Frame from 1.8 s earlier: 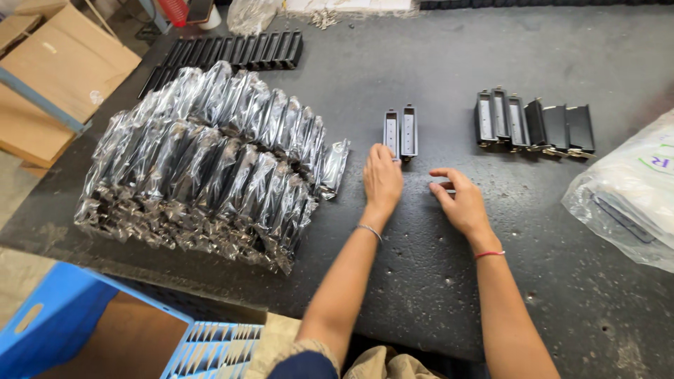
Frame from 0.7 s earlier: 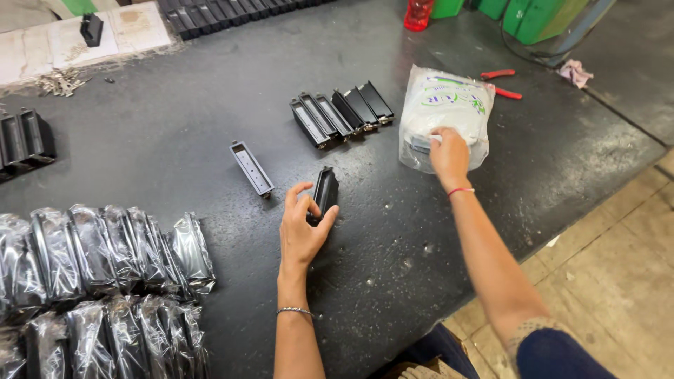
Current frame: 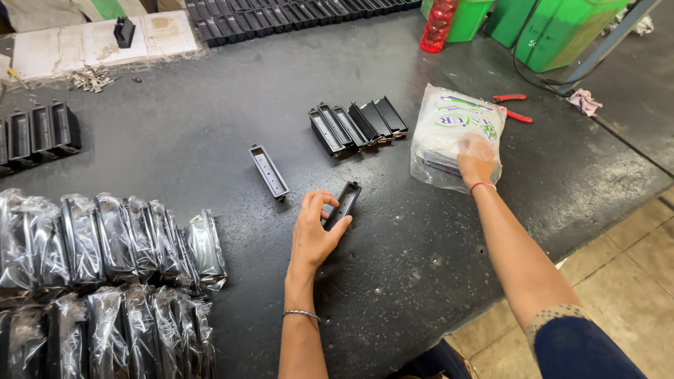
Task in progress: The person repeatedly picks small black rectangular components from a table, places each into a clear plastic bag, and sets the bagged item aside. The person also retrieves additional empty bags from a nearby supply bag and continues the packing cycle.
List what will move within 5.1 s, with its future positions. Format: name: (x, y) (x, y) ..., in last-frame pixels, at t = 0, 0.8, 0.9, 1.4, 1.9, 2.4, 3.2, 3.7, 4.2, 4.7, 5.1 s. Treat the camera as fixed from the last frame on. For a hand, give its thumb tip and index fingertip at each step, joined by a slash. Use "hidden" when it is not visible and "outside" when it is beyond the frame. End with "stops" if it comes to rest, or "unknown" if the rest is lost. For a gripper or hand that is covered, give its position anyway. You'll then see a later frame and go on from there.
black rectangular component: (341, 206) (346, 208) (344, 204) (342, 209) (339, 214) (336, 219) stops
small clear plastic bag: hidden (422, 184) (387, 194) (348, 213) (355, 226) (340, 241) (321, 229) (319, 222) (324, 264) (325, 279) (331, 284)
small clear plastic bag: hidden hidden hidden hidden hidden (395, 213) (445, 196) stops
left hand: (349, 220)/(334, 206) (343, 203)/(339, 200) (346, 205)/(341, 199) (318, 204)/(319, 199) (359, 204)/(338, 219) (313, 203)/(298, 222) (295, 205)/(284, 219) (290, 204)/(293, 202) (300, 221)/(297, 216) (300, 220)/(300, 221) (296, 216)/(297, 226)
right hand: (461, 137)/(461, 137) (396, 191)/(398, 190) (372, 209)/(372, 207) (334, 222)/(338, 208) (359, 226)/(366, 203) (411, 223)/(401, 215) (411, 205)/(418, 187) (393, 180)/(396, 173) (331, 214)/(327, 213) (317, 229)/(314, 226) (313, 218)/(312, 225)

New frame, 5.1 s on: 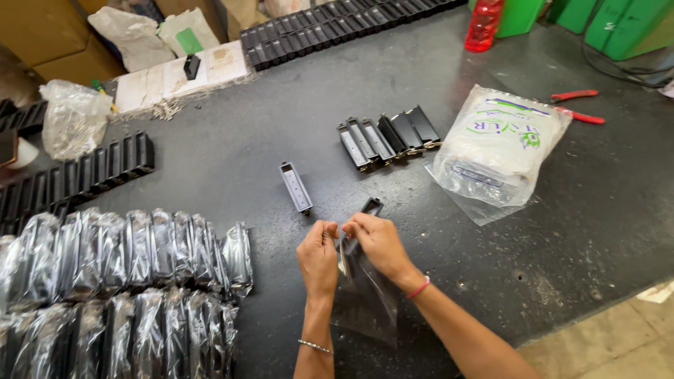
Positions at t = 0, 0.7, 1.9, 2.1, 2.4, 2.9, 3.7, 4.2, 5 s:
small clear plastic bag: (365, 290) (360, 286) (364, 294) (324, 301) (358, 302) (313, 291) (320, 218) (392, 228) (343, 254)
left hand: (332, 222)/(334, 232) (327, 223)/(330, 225) (322, 221)/(325, 228) (299, 223)/(298, 222) (318, 226)/(319, 217) (346, 234)/(348, 226) (379, 258)/(382, 252) (390, 284)/(394, 278) (299, 238)/(297, 239)
right hand: (349, 224)/(349, 231) (348, 223)/(349, 226) (361, 216)/(359, 230) (361, 236)/(365, 245) (371, 220)/(364, 235) (356, 271)/(337, 269) (342, 245)/(341, 214) (365, 207)/(364, 198) (334, 294)/(316, 237)

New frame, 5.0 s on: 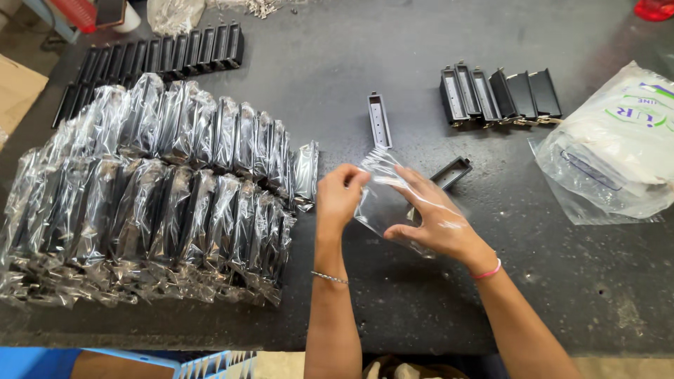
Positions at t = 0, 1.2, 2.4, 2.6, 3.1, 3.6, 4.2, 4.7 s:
black rectangular component: (440, 183) (436, 185) (381, 189) (377, 183) (381, 189) (373, 202) (370, 206) (395, 217)
small clear plastic bag: (405, 203) (355, 205) (359, 192) (358, 192) (370, 189) (374, 198) (379, 205) (395, 218)
left hand: (363, 173)/(360, 174) (379, 173)/(375, 167) (407, 176)/(408, 170) (417, 181)/(416, 174) (428, 182)/(427, 171) (370, 173)/(367, 169) (363, 201)/(378, 188) (404, 207)/(400, 206)
right hand: (387, 237)/(387, 176) (406, 204)/(424, 200) (423, 206)/(420, 206) (420, 211)/(417, 205) (417, 206)/(418, 200) (410, 217)/(398, 210) (418, 218)/(403, 211) (457, 174)/(447, 170)

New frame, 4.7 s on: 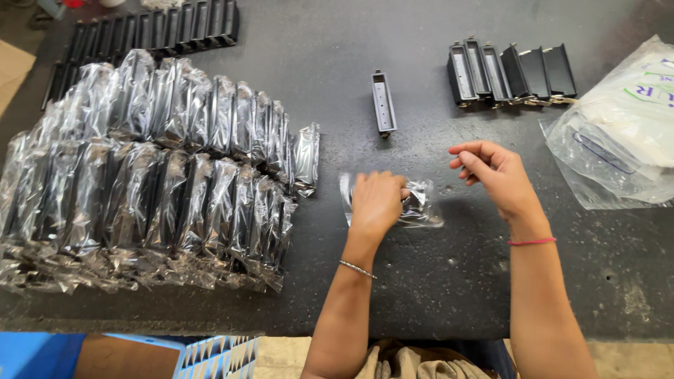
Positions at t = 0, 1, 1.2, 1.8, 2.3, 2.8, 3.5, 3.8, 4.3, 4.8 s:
black rectangular component: (398, 200) (408, 214) (413, 220) (405, 218) (401, 207) (419, 183) (419, 186) (421, 184) (415, 192) (407, 170)
small clear plastic bag: (398, 201) (400, 216) (399, 216) (397, 218) (399, 208) (413, 181) (418, 186) (422, 182) (416, 190) (413, 164)
left hand: (407, 190)/(403, 189) (402, 163)/(399, 173) (398, 158)/(395, 171) (412, 167)/(398, 167) (398, 152)/(397, 159) (398, 139)/(388, 136) (414, 157)/(405, 156) (416, 166)/(418, 153) (420, 164)/(404, 146) (421, 163)/(410, 137)
right hand: (463, 156)/(452, 152) (438, 188)/(425, 180) (447, 197)/(426, 195) (438, 187)/(434, 185) (458, 153)/(452, 151) (437, 171)/(427, 158) (435, 173)/(424, 161) (437, 168)/(426, 157) (431, 173)/(417, 165) (456, 151)/(446, 141)

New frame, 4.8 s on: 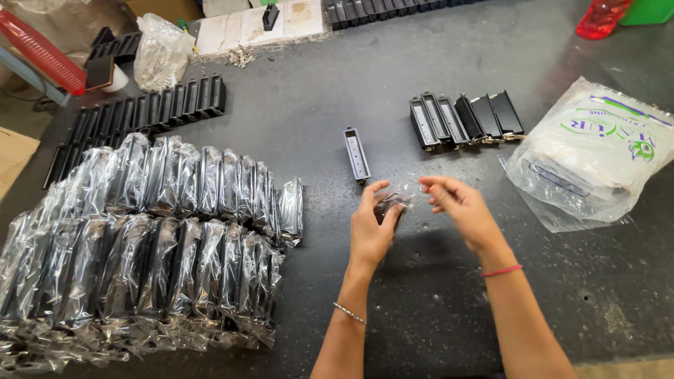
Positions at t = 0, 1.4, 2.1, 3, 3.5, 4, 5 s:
left hand: (400, 206)/(387, 184) (399, 210)/(387, 200) (403, 212)/(392, 195) (402, 210)/(406, 197) (400, 207)/(402, 199) (402, 210)/(399, 198) (398, 212)/(389, 198)
right hand: (430, 192)/(420, 184) (413, 207)/(405, 192) (412, 198)/(404, 186) (407, 198)/(397, 195) (415, 193)/(399, 194) (411, 203)/(401, 194) (408, 212)/(398, 198)

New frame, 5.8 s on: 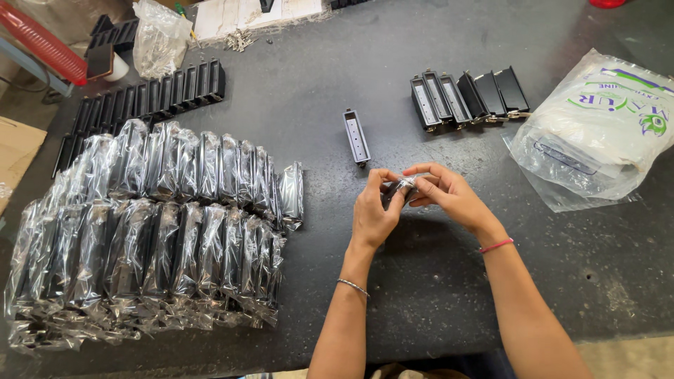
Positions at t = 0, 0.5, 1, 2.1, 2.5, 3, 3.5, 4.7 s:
black rectangular component: (394, 194) (321, 188) (276, 175) (291, 188) stops
small clear plastic bag: (397, 192) (319, 189) (275, 175) (291, 189) stops
small clear plastic bag: (558, 191) (558, 191) (558, 191) (558, 191) (558, 191) (558, 191) (576, 179) (444, 231)
left hand: (405, 188)/(393, 179) (355, 167)/(349, 163) (289, 151)/(283, 145) (331, 157)/(322, 145) (328, 173)/(325, 158) (390, 177)/(390, 169) (402, 166)/(402, 161) (448, 169)/(454, 166)
right hand: (419, 181)/(407, 173) (417, 180)/(412, 164) (408, 181)/(404, 168) (408, 179)/(404, 171) (414, 177)/(409, 170) (445, 166)/(440, 163) (602, 171)/(600, 164) (462, 169)/(464, 156)

